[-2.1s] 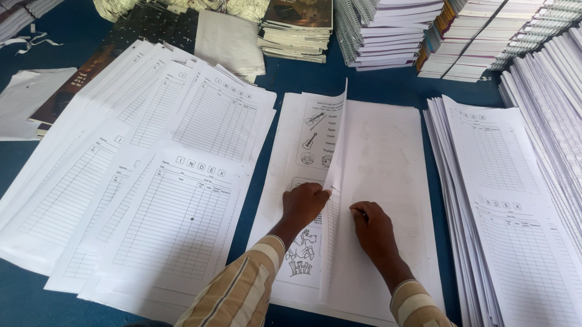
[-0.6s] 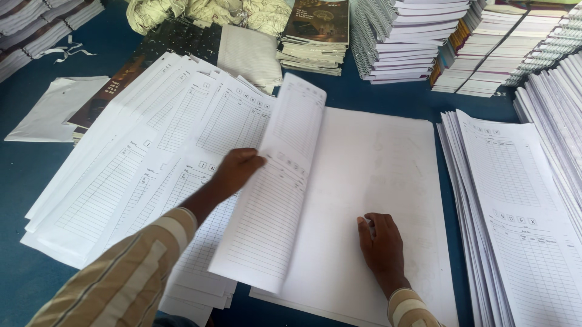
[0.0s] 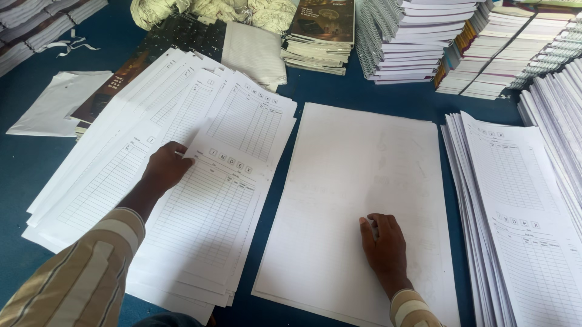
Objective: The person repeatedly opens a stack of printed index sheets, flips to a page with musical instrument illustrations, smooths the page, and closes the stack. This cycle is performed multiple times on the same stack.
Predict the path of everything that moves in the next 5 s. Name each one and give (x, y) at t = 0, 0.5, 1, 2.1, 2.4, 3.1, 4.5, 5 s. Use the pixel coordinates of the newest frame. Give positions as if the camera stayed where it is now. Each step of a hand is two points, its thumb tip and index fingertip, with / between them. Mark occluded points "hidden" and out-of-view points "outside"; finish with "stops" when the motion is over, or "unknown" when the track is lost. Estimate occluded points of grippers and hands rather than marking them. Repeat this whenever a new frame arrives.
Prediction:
left hand: (196, 159)/(188, 150) (195, 177)/(189, 159) (261, 184)/(256, 175) (292, 210)/(286, 191) (293, 210)/(287, 192) (296, 212)/(289, 192) (302, 215)/(294, 194) (312, 215)/(305, 196)
right hand: (362, 220)/(369, 219) (363, 221)/(370, 220) (364, 222)/(371, 220) (398, 221)/(403, 213) (418, 219)/(424, 214) (426, 219)/(441, 231) (449, 218)/(463, 222) (457, 204)/(472, 213)

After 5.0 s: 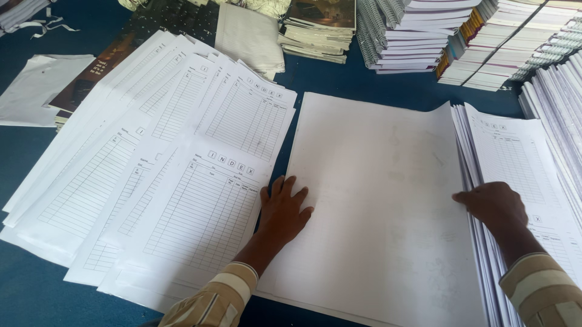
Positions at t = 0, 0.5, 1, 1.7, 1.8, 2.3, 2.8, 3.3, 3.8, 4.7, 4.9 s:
sheet with musical instrument illustrations: (375, 198) (384, 199) (377, 198) (359, 197) (359, 198) (347, 192) (343, 191) (340, 191) stops
left hand: (311, 210)/(304, 190) (313, 208)/(313, 195) (339, 202)/(324, 201) (337, 202)/(329, 204) (333, 201)/(327, 204) (311, 204)/(306, 205) (311, 203)/(303, 192) (308, 202)/(301, 186) (307, 200)/(302, 181) (303, 202)/(307, 194) (312, 203)/(316, 180)
right hand: (456, 198)/(471, 206) (398, 184)/(407, 197) (364, 180)/(368, 194) (339, 175)/(341, 186) (338, 173)/(339, 187) (364, 192)/(387, 168) (365, 192)/(392, 175) (363, 193)/(390, 176) (363, 194)/(391, 176) (318, 199)/(318, 180) (322, 201)/(331, 179)

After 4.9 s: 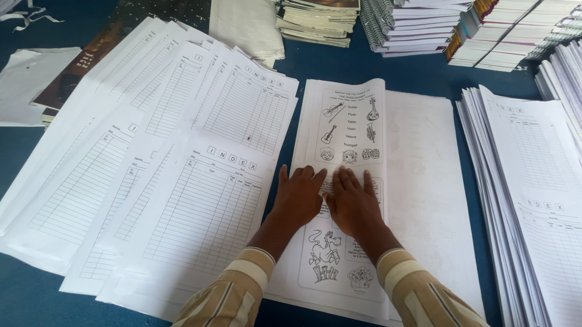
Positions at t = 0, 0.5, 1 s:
left hand: (318, 196)/(321, 172) (335, 193)/(322, 173) (332, 196)/(322, 169)
right hand: (329, 195)/(336, 171) (347, 199)/(372, 178) (353, 204)/(378, 181)

